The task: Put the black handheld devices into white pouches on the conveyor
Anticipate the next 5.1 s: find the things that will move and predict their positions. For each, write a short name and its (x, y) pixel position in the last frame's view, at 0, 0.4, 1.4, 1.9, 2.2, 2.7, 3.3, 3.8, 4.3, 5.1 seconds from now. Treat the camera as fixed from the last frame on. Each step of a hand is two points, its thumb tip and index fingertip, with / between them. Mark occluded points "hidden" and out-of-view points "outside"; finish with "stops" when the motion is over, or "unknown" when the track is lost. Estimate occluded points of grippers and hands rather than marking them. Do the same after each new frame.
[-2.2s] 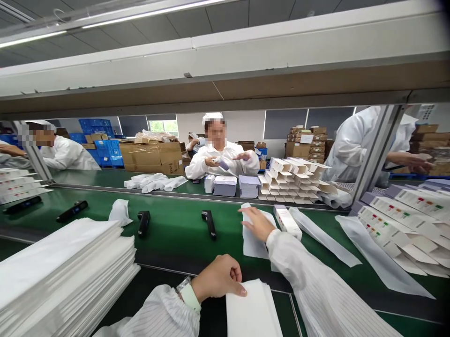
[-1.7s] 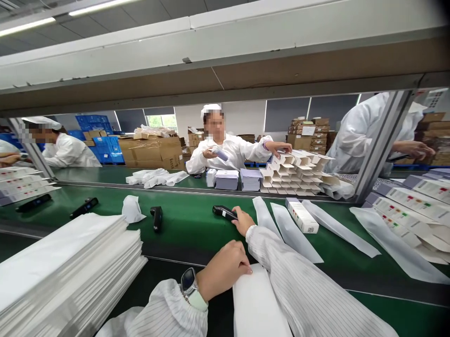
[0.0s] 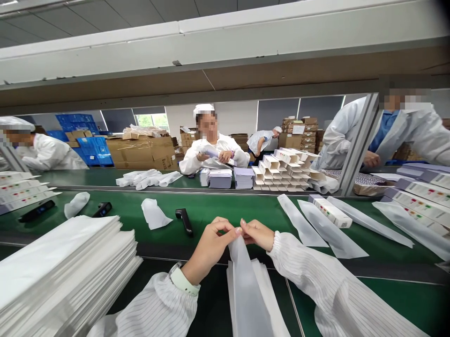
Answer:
black handheld device: (184, 221) (184, 221) (214, 221) (244, 203) (248, 220) (246, 224) hidden hidden hidden hidden
white pouch: (247, 286) (237, 277) (358, 227) stops
white pouch: hidden hidden (250, 293) (250, 293) (250, 299) (252, 292) (239, 291) (240, 280) (286, 214) (405, 228)
left hand: (241, 229)/(237, 241) (226, 214)/(222, 226) (246, 269)/(242, 267) (245, 260)/(239, 261) (243, 262)/(239, 262) (250, 250)/(241, 252) (243, 234)/(238, 243) (226, 220)/(223, 225) (247, 268)/(239, 255) (240, 254)/(237, 259)
right hand: (241, 218)/(237, 241) (242, 281)/(217, 254) (221, 228)/(218, 217) (242, 207)/(247, 194) (245, 224)/(251, 195) (242, 215)/(244, 213) (241, 216)/(234, 234) (238, 251)/(223, 234) (284, 196)/(281, 199) (243, 258)/(244, 255)

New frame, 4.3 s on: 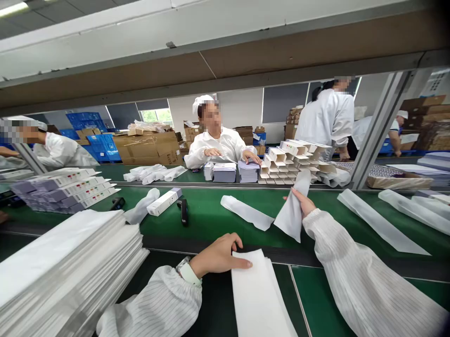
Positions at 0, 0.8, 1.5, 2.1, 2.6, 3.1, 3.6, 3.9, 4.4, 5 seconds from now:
black handheld device: (184, 211) (184, 211) (184, 211) (223, 209) (260, 205) (263, 214) hidden hidden hidden hidden
white pouch: (292, 208) (425, 224) stops
white pouch: (258, 295) (254, 294) (251, 295) (255, 291) (259, 292) (263, 285) (266, 286) (268, 269) (287, 218) (287, 218)
left hand: (251, 262)/(243, 248) (244, 248)/(242, 253) (249, 255)/(238, 260) (254, 260)/(250, 263) (251, 246)/(247, 248) (253, 229)/(250, 233) (247, 223)/(245, 230) (236, 211)/(237, 202) (249, 263)/(243, 260) (255, 258)/(252, 263)
right hand: (290, 189)/(287, 192) (247, 252)/(249, 248) (253, 242)/(253, 247) (231, 219)/(229, 216) (252, 206)/(259, 185) (250, 213)/(254, 211) (266, 217)/(241, 218) (260, 248)/(243, 229) (283, 205)/(291, 193) (236, 223)/(228, 213)

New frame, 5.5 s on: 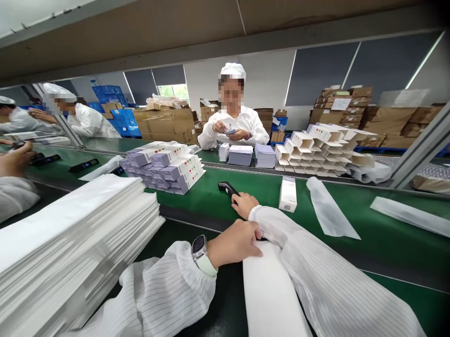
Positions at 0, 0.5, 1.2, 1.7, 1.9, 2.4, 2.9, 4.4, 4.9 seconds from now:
black handheld device: (229, 191) (261, 177) (320, 196) hidden hidden hidden hidden hidden hidden
white pouch: (269, 290) (276, 286) (286, 288) (286, 290) (272, 287) (283, 268) (291, 204) (375, 214) (375, 214)
white pouch: hidden hidden hidden hidden hidden hidden (274, 290) (269, 286) (268, 283)
left hand: (264, 257)/(262, 244) (269, 247)/(263, 246) (271, 242)/(261, 244) (266, 213)/(258, 219) (268, 214)/(258, 220) (243, 191)/(249, 187) (262, 250)/(267, 237) (263, 241)/(261, 247) (267, 245)/(256, 255)
right hand: (233, 206)/(231, 203) (255, 188)/(256, 177) (277, 182)/(279, 171) (266, 201)/(260, 209) (273, 209)/(262, 227) (258, 230)/(247, 219) (296, 188)/(300, 185) (269, 238)/(271, 248) (275, 244)/(282, 259)

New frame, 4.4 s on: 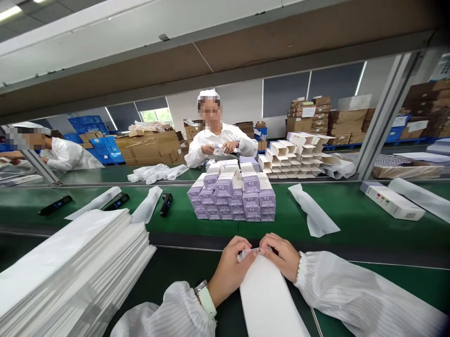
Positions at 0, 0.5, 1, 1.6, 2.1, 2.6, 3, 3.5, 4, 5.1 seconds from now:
black handheld device: (166, 204) (166, 204) (166, 204) (166, 204) (166, 204) (166, 204) (219, 198) (276, 206) (275, 207) hidden
white pouch: (267, 295) (266, 293) (271, 295) (272, 297) (270, 296) (271, 287) (280, 296) (297, 312) hidden (294, 207)
left hand: (257, 250)/(256, 256) (260, 254)/(251, 265) (258, 251)/(253, 263) (257, 250)/(256, 262) (258, 249)/(256, 259) (261, 253)/(257, 259) (262, 253)/(258, 258) (261, 249)/(260, 255) (260, 222)/(259, 227) (267, 259)/(260, 252)
right hand: (262, 246)/(266, 256) (267, 251)/(277, 265) (266, 248)/(274, 265) (266, 249)/(274, 265) (266, 249)/(273, 264) (240, 231)/(237, 232) (220, 211)/(219, 209) (266, 210)/(270, 182) (257, 211)/(260, 204) (285, 200)/(289, 192)

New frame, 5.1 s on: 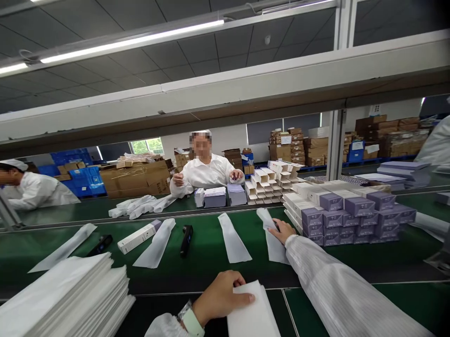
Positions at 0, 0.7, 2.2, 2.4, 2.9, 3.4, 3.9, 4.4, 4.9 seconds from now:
black handheld device: (186, 241) (186, 241) (238, 224) (248, 214) (236, 239) (237, 236) hidden hidden hidden
white pouch: (273, 236) (323, 231) stops
white pouch: (250, 314) (250, 314) (247, 297) (248, 299) (248, 297) (246, 292) (241, 288) (245, 278) (301, 233)
left hand: (253, 296)/(247, 289) (246, 290)/(237, 292) (241, 278)/(243, 283) (244, 284)/(242, 290) (247, 278)/(242, 281) (246, 269)/(239, 275) (236, 253)/(233, 263) (226, 244)/(227, 241) (248, 299)/(242, 293)
right hand: (270, 228)/(273, 220) (248, 243)/(243, 236) (241, 225)/(242, 219) (248, 222)/(254, 204) (240, 225)/(245, 213) (239, 227)/(242, 221) (234, 244)/(235, 259) (245, 271)/(230, 256) (301, 215)/(309, 206)

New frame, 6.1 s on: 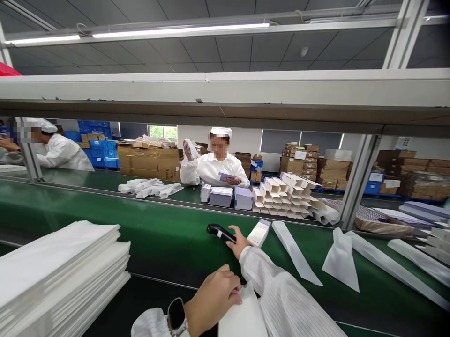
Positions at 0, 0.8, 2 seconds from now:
black handheld device: (222, 234) (256, 258) hidden
left hand: (242, 298)/(239, 301) (245, 298)/(239, 299) (241, 263)/(237, 271)
right hand: (228, 241)/(228, 228) (249, 240)/(259, 218) (240, 252)/(240, 259)

